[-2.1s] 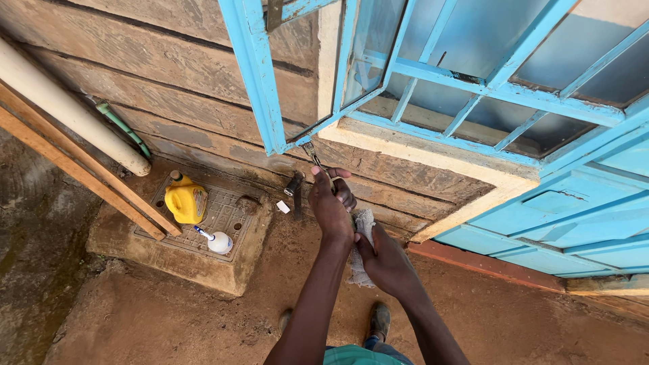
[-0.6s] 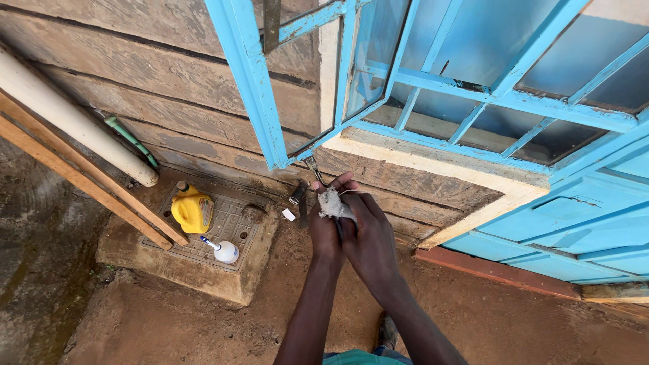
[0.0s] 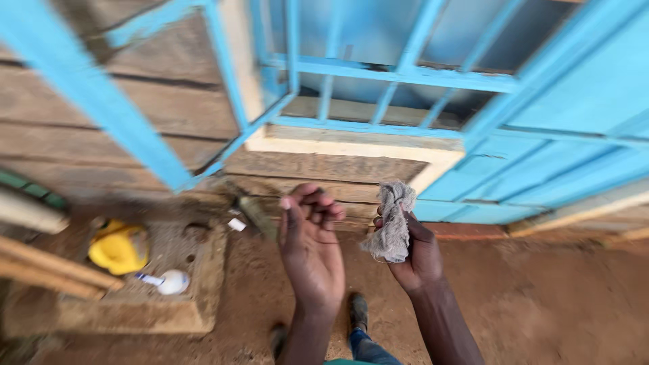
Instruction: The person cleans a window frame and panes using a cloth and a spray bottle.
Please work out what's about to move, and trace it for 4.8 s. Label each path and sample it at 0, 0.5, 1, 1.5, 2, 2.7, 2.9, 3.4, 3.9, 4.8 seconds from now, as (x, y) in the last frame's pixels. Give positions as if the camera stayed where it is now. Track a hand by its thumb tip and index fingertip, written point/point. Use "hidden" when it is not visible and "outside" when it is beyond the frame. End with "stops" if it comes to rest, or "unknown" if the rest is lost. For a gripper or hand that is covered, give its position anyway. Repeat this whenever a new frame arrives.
grey cloth: (390, 225) (503, 324) (503, 338) (414, 262) (362, 215) (215, 218) (254, 247) (300, 276) (318, 266) (316, 282)
metal window stay bar: (253, 215) (253, 215) (253, 215) (253, 215) (253, 215) (268, 242) (266, 225) (273, 227) (278, 227) (271, 226)
left hand: (288, 210)/(311, 193) (429, 261)/(456, 250) (436, 281)/(469, 271) (298, 258)/(329, 259) (268, 230)/(263, 220) (236, 254)/(268, 238) (222, 258)/(254, 235) (247, 215)/(280, 218) (249, 214)/(283, 216) (244, 216)/(277, 218)
right hand: (403, 210)/(389, 201) (524, 331)/(513, 315) (528, 341)/(515, 328) (441, 256)/(429, 244) (375, 200)/(366, 187) (230, 226)/(218, 206) (273, 254)/(253, 242) (311, 275)/(298, 266) (326, 268)/(311, 259) (323, 292)/(319, 277)

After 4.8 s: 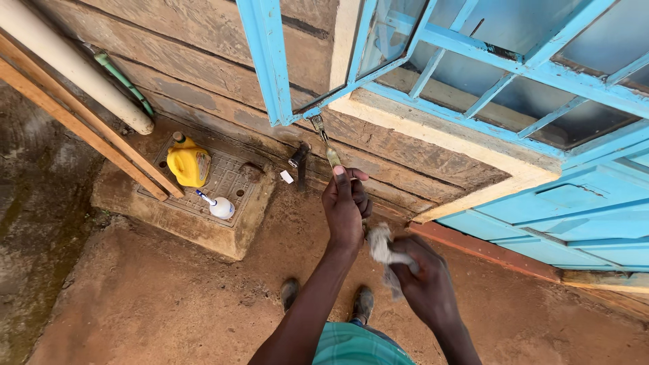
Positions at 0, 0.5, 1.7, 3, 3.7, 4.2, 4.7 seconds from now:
grey cloth: (385, 253) (399, 271) (399, 232) (306, 32) (310, 104) (332, 97) (302, 108)
metal window stay bar: (350, 189) (353, 194) (350, 188) (328, 171) stops
left hand: (337, 170)/(365, 180) (334, 170)/(362, 180) (337, 162)/(363, 175) (323, 154)/(335, 174) (264, 47)/(296, 57) (267, 53)/(277, 88) (265, 56)/(282, 82)
right hand: (389, 264)/(389, 249) (407, 275)/(404, 259) (402, 229)/(399, 215) (318, 40)/(317, 16) (328, 109)/(311, 97) (349, 99)/(334, 86) (317, 108)/(303, 95)

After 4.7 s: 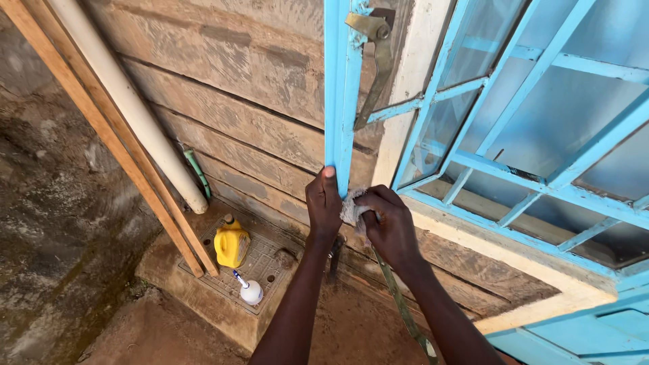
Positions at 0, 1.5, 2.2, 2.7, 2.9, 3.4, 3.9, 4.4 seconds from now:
grey cloth: (353, 210) (390, 147) (367, 158) (357, 166) (361, 160) (380, 150) (357, 172) (359, 194)
right hand: (366, 211)/(355, 200) (402, 164)/(400, 136) (385, 163)/(377, 137) (372, 167)/(365, 141) (371, 162)/(373, 137) (384, 157)/(389, 134) (375, 180)/(361, 157) (374, 196)/(357, 177)

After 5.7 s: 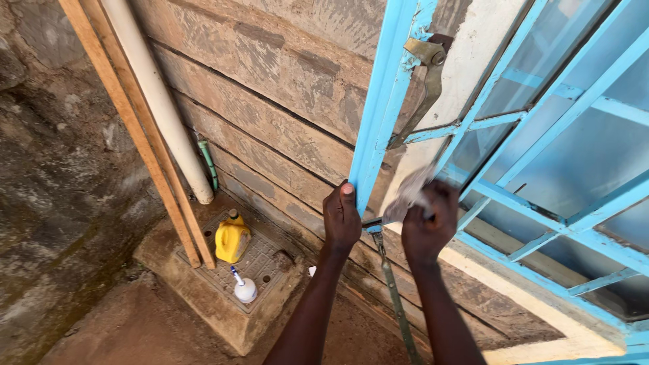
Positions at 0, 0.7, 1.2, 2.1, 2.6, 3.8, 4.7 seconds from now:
grey cloth: (410, 195) (385, 216) (375, 203) (395, 196) (398, 174) (435, 186) (419, 195)
right hand: (422, 204)/(426, 189) (406, 229)/(391, 213) (391, 205)/(383, 195) (396, 206)/(388, 194) (410, 194)/(408, 161) (435, 194)/(446, 175) (423, 198)/(428, 187)

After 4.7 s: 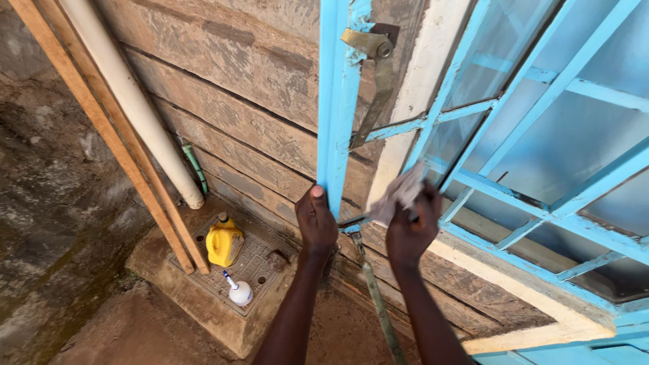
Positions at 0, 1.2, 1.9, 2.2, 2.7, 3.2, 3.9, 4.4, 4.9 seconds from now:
grey cloth: (400, 194) (356, 192) (353, 288) (401, 354) (459, 363) (437, 352) (408, 339) (444, 317) (495, 299)
white spray bottle with blue nozzle: (239, 292) (239, 292) (239, 292) (239, 292) (239, 292) (279, 268) outside hidden hidden
left hand: (315, 188)/(326, 207) (318, 184)/(329, 205) (321, 235)/(337, 238) (323, 323)/(335, 325) (297, 264)/(294, 268) (296, 261)/(288, 255) (396, 354)/(376, 313) outside/(495, 330) (633, 355)/(602, 346)
right hand: (403, 196)/(407, 184) (375, 206)/(357, 188) (363, 287)/(370, 263) (389, 322)/(385, 309) (409, 332)/(403, 318) (413, 335)/(405, 321) (415, 328)/(403, 310) (443, 322)/(424, 306) (499, 304)/(473, 285)

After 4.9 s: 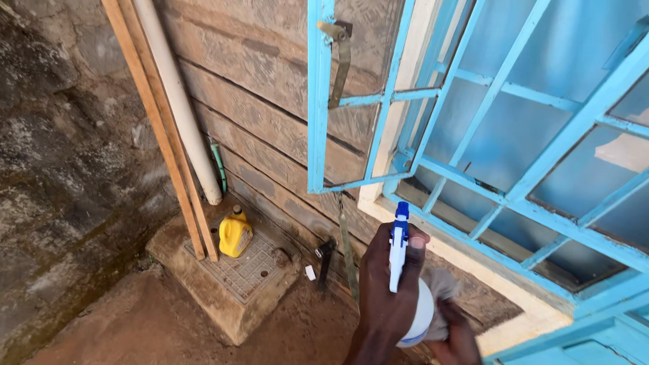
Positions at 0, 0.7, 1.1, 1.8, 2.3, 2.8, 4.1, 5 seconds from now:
grey cloth: (440, 297) (513, 275) (478, 269) (476, 259) (471, 257) (451, 235) (453, 194) (469, 180)
white spray bottle with blue nozzle: (410, 299) outside outside outside outside (604, 322) outside outside
left hand: (423, 238)/(420, 243) (421, 269)/(410, 286) (397, 290)/(392, 306) (379, 221)/(376, 246) (383, 265)/(380, 289) (534, 76)/(479, 112) unknown
right hand: (440, 300)/(428, 283) (527, 270)/(521, 243) (490, 260)/(485, 235) (489, 255)/(481, 231) (485, 253)/(477, 230) (460, 233)/(453, 212) (460, 181)/(456, 162) (468, 169)/(466, 151)

